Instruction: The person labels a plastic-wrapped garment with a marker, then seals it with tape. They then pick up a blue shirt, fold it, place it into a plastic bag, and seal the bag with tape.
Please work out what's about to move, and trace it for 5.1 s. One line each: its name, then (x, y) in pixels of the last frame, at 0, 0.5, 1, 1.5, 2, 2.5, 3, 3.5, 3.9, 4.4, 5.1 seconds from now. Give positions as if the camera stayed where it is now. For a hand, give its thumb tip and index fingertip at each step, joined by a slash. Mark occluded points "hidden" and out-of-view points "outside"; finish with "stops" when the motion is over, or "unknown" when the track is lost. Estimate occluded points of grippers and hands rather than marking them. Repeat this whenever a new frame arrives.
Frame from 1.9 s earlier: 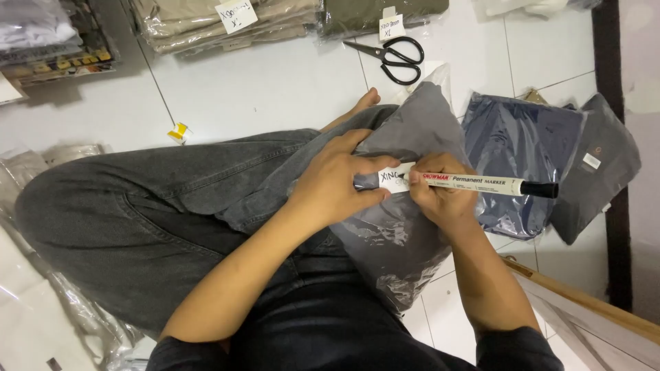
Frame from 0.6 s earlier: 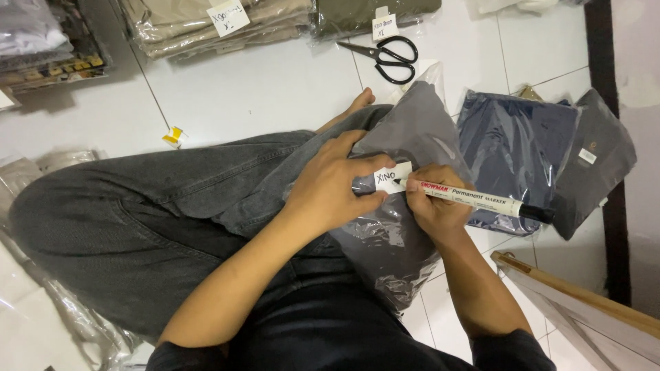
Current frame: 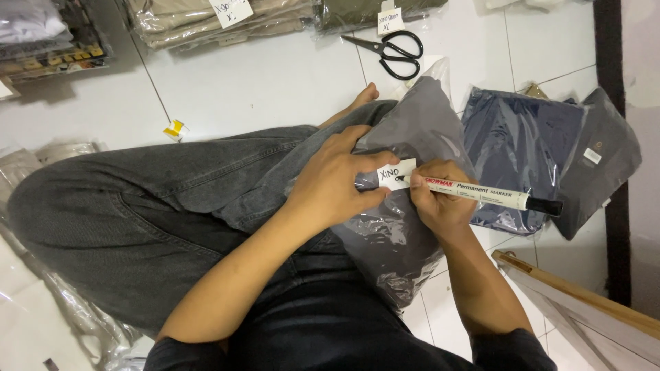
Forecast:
white permanent marker: (478, 193) (478, 197) (490, 195) (484, 194) (482, 194) (521, 208) (486, 201) (482, 198) (486, 201) stops
black marker cap: (543, 206) (539, 208) (561, 208) (548, 205) (546, 204) (598, 231) (553, 219) (546, 214) (555, 217) stops
right hand: (410, 174)/(423, 182) (404, 181)/(419, 188) (423, 175)/(431, 182) (414, 176)/(425, 182) (413, 174)/(424, 184) (459, 180)/(460, 180) (423, 180)/(432, 181) (415, 177)/(425, 183) (423, 181)/(430, 185) stops

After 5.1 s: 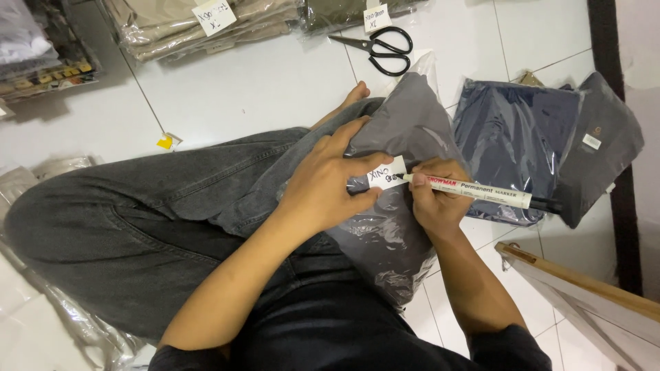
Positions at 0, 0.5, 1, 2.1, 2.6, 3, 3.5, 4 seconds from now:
white permanent marker: (478, 192) (479, 191) (480, 194) (489, 207) (469, 229) (461, 229) (491, 226) (496, 224)
black marker cap: (546, 205) (546, 203) (543, 204) (555, 233) (532, 258) (523, 264) (555, 265) (564, 258)
right hand: (413, 174)/(423, 178) (416, 173)/(423, 178) (412, 178)/(422, 184) (436, 185)/(441, 177) (411, 207)/(423, 199) (401, 203)/(415, 192) (437, 190)/(442, 193) (432, 190)/(438, 191)

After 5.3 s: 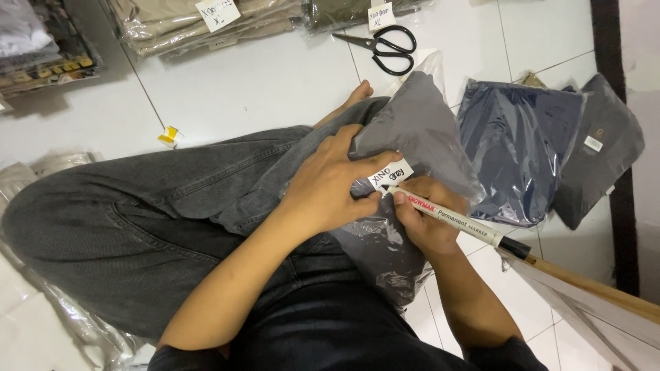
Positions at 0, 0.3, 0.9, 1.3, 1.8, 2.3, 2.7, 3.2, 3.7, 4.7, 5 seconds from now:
white permanent marker: (454, 220) (455, 219) (462, 216) (460, 219) (457, 218) (460, 218) (463, 222) (471, 223) (485, 245) (493, 240) (480, 212)
black marker cap: (514, 248) (515, 246) (526, 244) (520, 245) (517, 244) (521, 248) (520, 253) (533, 253) (479, 305) (470, 257) (445, 247)
white handwritten paper label: (390, 176) (390, 176) (390, 177) (391, 177) (391, 177) (391, 178) (394, 176) (395, 178) (401, 180) (339, 245) (298, 255)
grey garment in plastic bag: (387, 201) (387, 201) (387, 201) (387, 201) (387, 201) (387, 201) (387, 201) (387, 201) (407, 200) (385, 214) (356, 204)
left hand: (375, 200)/(394, 159) (375, 199)/(394, 158) (375, 200)/(398, 158) (376, 198)/(398, 158) (377, 200)/(397, 159) (377, 199)/(398, 159) (379, 198)/(402, 159) (379, 200)/(406, 160) (394, 198)/(418, 108) (319, 260)/(289, 183) (276, 275)/(250, 214)
right hand: (393, 189)/(405, 193) (392, 190)/(405, 193) (400, 190)/(408, 193) (397, 191)/(410, 196) (394, 191)/(405, 194) (403, 191)/(412, 195) (406, 190)/(415, 198) (417, 191)/(421, 193) (494, 205)/(492, 185) (483, 211)/(507, 211) (462, 182)/(492, 182)

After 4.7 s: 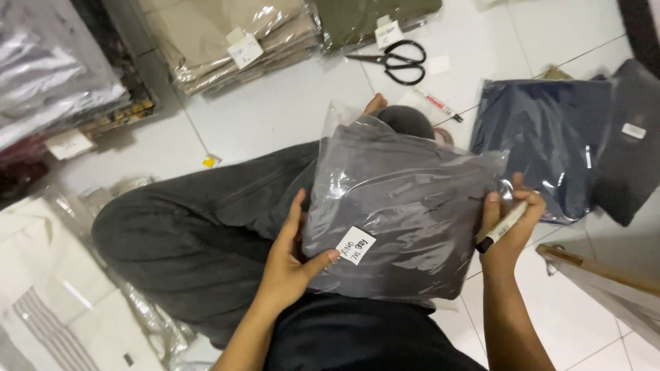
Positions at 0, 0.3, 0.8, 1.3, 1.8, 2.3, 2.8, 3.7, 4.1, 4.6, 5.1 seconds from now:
white permanent marker: (503, 226) (479, 198) (303, 171) (303, 236) (314, 213) (360, 236) (350, 250) (459, 171) hidden hidden hidden
black marker cap: (484, 245) (451, 235) (305, 214) (288, 226) (268, 241) (242, 260) (284, 252) hidden hidden hidden hidden
white handwritten paper label: (355, 245) (320, 257) (227, 278) (219, 280) stops
grey garment in plastic bag: (397, 214) (369, 207) (250, 228) (242, 226) stops
roll of masking tape: (441, 138) (441, 138) (441, 138) (441, 138) (441, 138) (441, 138) (441, 138) (441, 138) (441, 138) (456, 152) (373, 190)
red utility knife: hidden hidden hidden hidden hidden hidden hidden hidden (445, 161) (436, 181) (422, 214)
left hand: (336, 259)/(304, 195) (300, 275)/(273, 224) (213, 298)/(139, 278) (201, 306)/(185, 263) (291, 273)/(299, 270) (243, 265)/(249, 244) (285, 261)/(281, 244) (243, 270)/(240, 253) (238, 266)/(241, 257) (265, 264)/(269, 256) (347, 251)/(341, 224)
right hand: (490, 199)/(512, 196) (458, 173)/(483, 168) (284, 173)/(294, 152) (266, 251)/(284, 242) (285, 202)/(294, 205) (369, 233)/(341, 210) (325, 250)/(324, 244) (468, 173)/(462, 155) (433, 195)/(435, 186) (439, 160)/(457, 142) (381, 226)/(415, 208)

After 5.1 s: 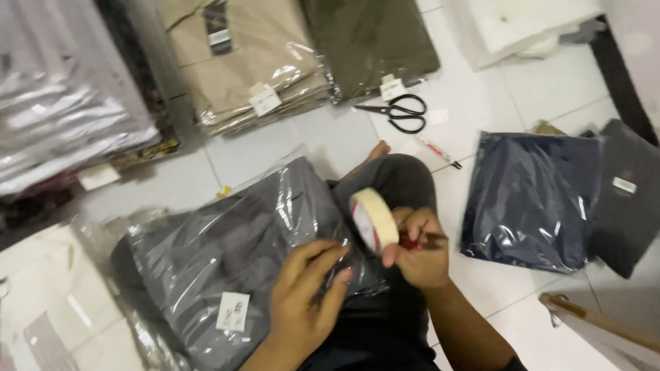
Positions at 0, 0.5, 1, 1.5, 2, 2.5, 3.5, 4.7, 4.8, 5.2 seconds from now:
roll of masking tape: (373, 222) (322, 261) (299, 282) (294, 323) (301, 324) stops
red utility knife: (421, 242) (366, 272) (355, 300) (359, 307) (319, 276) (320, 278) (313, 284) stops
left hand: (349, 276)/(344, 250) (312, 273)/(314, 270) (284, 276)/(281, 270) (281, 294)/(278, 292) (294, 296)/(293, 295) (293, 292)/(290, 294) stops
right hand: (382, 252)/(414, 236) (332, 300)/(361, 271) (323, 304)/(355, 305) (352, 322)/(357, 308) (317, 263)/(346, 279) (324, 263)/(339, 274) (315, 273)/(335, 280) stops

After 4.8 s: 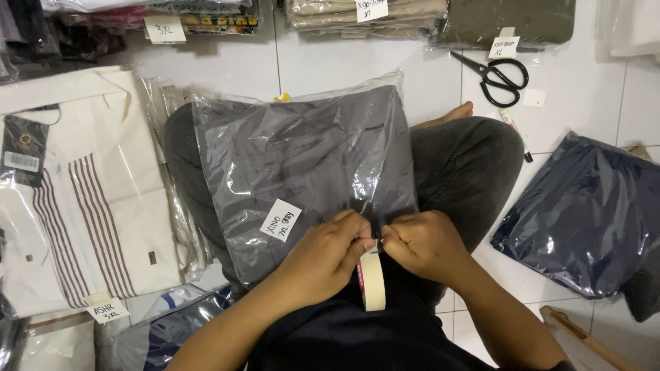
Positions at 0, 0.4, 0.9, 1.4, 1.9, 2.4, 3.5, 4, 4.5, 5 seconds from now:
white handwritten paper label: (280, 220) (280, 220) (280, 220) (280, 220) (280, 220) (280, 220) (280, 220) (280, 220) (289, 231) (341, 228)
roll of masking tape: (371, 280) (372, 281) (371, 282) (370, 283) (371, 286) (440, 240) hidden hidden hidden hidden
small piece of masking tape: hidden hidden hidden hidden hidden (345, 216) (280, 209) (277, 214) (331, 196) (353, 207)
left hand: (367, 242)/(363, 244) (367, 243)/(362, 246) (366, 243)/(362, 244) (366, 244)/(361, 247) (363, 239)/(359, 243) (337, 229)/(336, 225) (278, 218)/(250, 190) (275, 221)/(249, 200) (304, 239)/(290, 208) (335, 219)/(331, 186)
right hand: (388, 234)/(404, 251) (386, 234)/(403, 252) (383, 234)/(398, 251) (388, 235)/(406, 254) (393, 235)/(400, 249) (444, 284)/(474, 293) (334, 208)/(327, 203) (286, 217)/(287, 213) (340, 206)/(340, 195) (357, 215)/(363, 208)

